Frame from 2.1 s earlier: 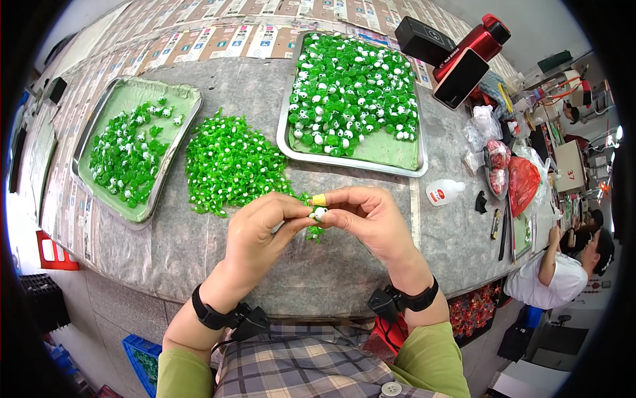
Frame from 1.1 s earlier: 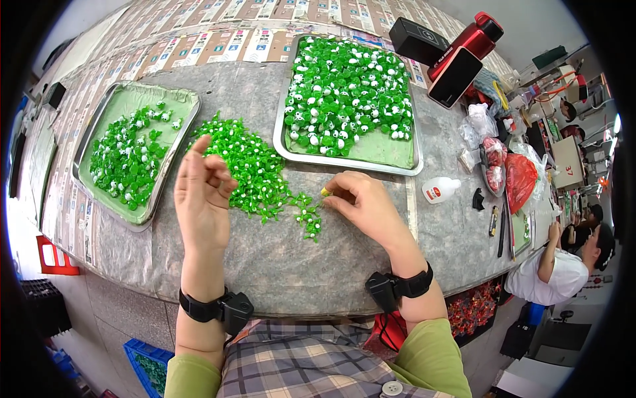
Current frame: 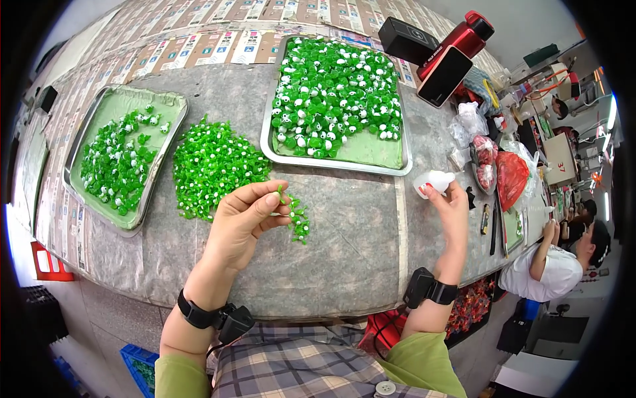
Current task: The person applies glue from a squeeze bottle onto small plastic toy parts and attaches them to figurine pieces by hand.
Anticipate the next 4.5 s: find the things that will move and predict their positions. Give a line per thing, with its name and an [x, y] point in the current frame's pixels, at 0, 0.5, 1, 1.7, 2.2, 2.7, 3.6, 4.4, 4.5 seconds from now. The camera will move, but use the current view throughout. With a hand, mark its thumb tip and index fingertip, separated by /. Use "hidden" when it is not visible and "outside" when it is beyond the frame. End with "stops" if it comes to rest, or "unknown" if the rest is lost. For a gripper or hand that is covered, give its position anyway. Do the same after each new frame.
white squeeze glue bottle: [432, 183] [414, 186] [374, 216] [376, 209] [377, 213] [402, 198] [425, 188] stops
small green plastic toy part: [281, 192] [293, 204] [291, 204] [289, 204] [284, 200] [281, 199] [277, 198] [296, 213] [296, 214]
left hand: [271, 195]/[282, 184] [280, 206]/[286, 201] unknown
right hand: [425, 190]/[433, 174] [406, 208]/[427, 169] [342, 241]/[386, 197] [344, 230]/[385, 190] [349, 234]/[385, 195] [395, 213]/[421, 183] [419, 157]/[425, 136] [312, 217]/[308, 197] [308, 219]/[305, 200]

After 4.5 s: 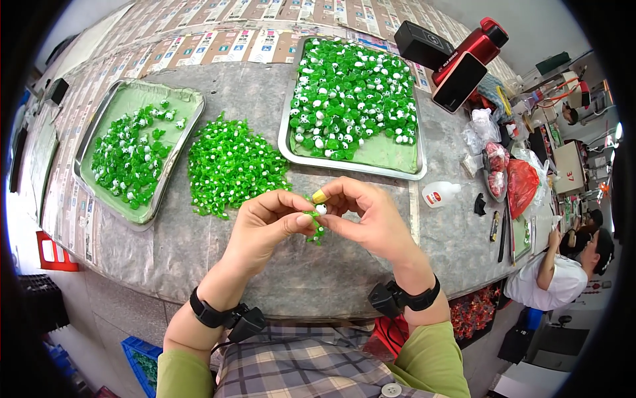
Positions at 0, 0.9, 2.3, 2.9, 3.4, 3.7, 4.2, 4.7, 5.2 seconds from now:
white squeeze glue bottle: [439, 193] [439, 193] [439, 193] [439, 193] [439, 192] [448, 178] [408, 205] [383, 214] [391, 210]
small green plastic toy part: hidden hidden hidden [316, 212] [293, 192] [304, 199] [301, 204] stops
left hand: [306, 217]/[308, 208] [298, 209]/[299, 202] [210, 164]/[223, 144] [307, 222]/[309, 208] [282, 192]/[284, 189] [294, 201]/[299, 192] [289, 203]/[293, 199] stops
right hand: [324, 219]/[322, 200] [325, 213]/[324, 199] [322, 214]/[326, 201] [331, 213]/[319, 208] [441, 198]/[452, 180] [443, 183]/[450, 163] [398, 224]/[429, 183] [362, 229]/[395, 200] [372, 224]/[403, 198]

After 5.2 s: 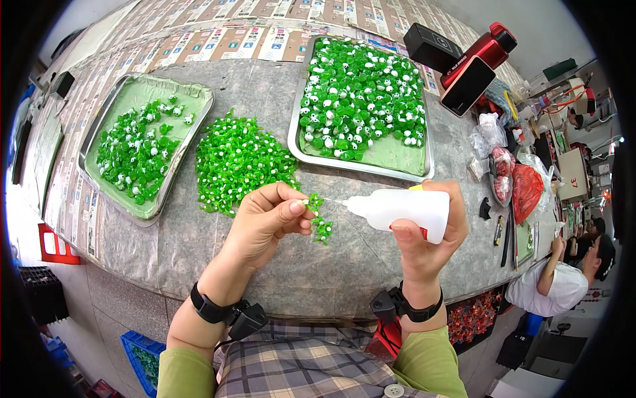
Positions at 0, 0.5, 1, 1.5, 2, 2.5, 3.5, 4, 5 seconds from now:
white squeeze glue bottle: [403, 212] [404, 214] [411, 209] [448, 191] [449, 193] stops
white and green panda figurine: hidden hidden hidden hidden hidden [353, 139] [325, 207] [328, 215] hidden
small green plastic toy part: [309, 202] [305, 198] [304, 198] [299, 194] [297, 192] [302, 192] [316, 208] [321, 216] hidden
left hand: [298, 201]/[301, 201] [299, 200]/[300, 192] [298, 200]/[298, 190] [290, 195]/[292, 186] [289, 195]/[291, 187] [291, 193]/[295, 186] [308, 209]/[308, 202] [317, 222]/[315, 214] [200, 159]/[217, 142]
right hand: [384, 226]/[414, 200] [386, 228]/[414, 205] [399, 221]/[421, 199] [445, 192]/[454, 176] [385, 158]/[393, 146] [349, 152]/[353, 141] [333, 218]/[333, 201] [336, 219]/[327, 200] [324, 203]/[330, 196]

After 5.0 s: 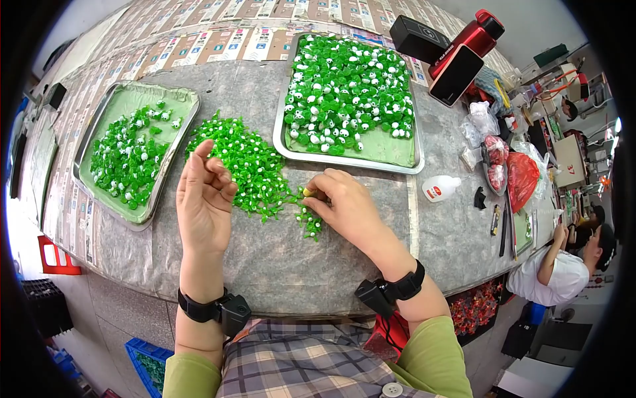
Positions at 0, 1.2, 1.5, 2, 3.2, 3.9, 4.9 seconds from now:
white squeeze glue bottle: [439, 187] [441, 188] [454, 168] [405, 196] [384, 198] [380, 205] [443, 181]
left hand: [187, 161]/[203, 143] [279, 189]/[284, 187] [287, 196]/[291, 191] [286, 197]/[291, 194] [286, 196]/[291, 199] [284, 197]/[286, 188] unknown
right hand: [313, 200]/[319, 192] [447, 195]/[460, 178] [450, 174]/[453, 155] [394, 220]/[424, 176] [364, 212]/[392, 186] [360, 216]/[391, 191] [469, 167]/[490, 157]

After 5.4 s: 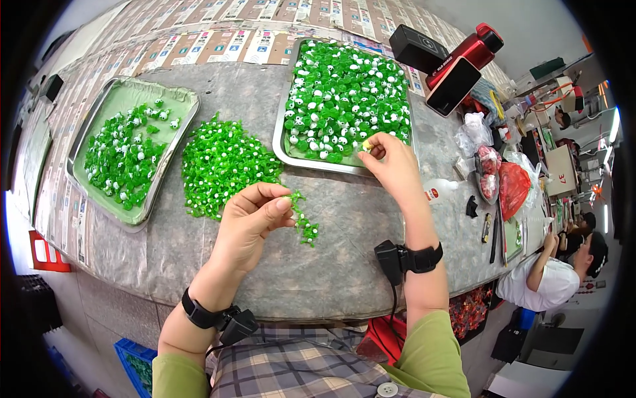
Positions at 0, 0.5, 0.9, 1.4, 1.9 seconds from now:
white and green panda figurine: [367, 148] [309, 211] stops
small green plastic toy part: [294, 198] [301, 213] [299, 212] [298, 206] [300, 212]
left hand: [280, 200]/[281, 193] [292, 214]/[294, 203] [289, 211]/[291, 202] [287, 206]/[288, 199] [294, 217]/[293, 208]
right hand: [360, 158]/[369, 150] [317, 218]/[312, 200] [316, 213]/[308, 201] [316, 212]/[313, 196] [316, 213]/[304, 198]

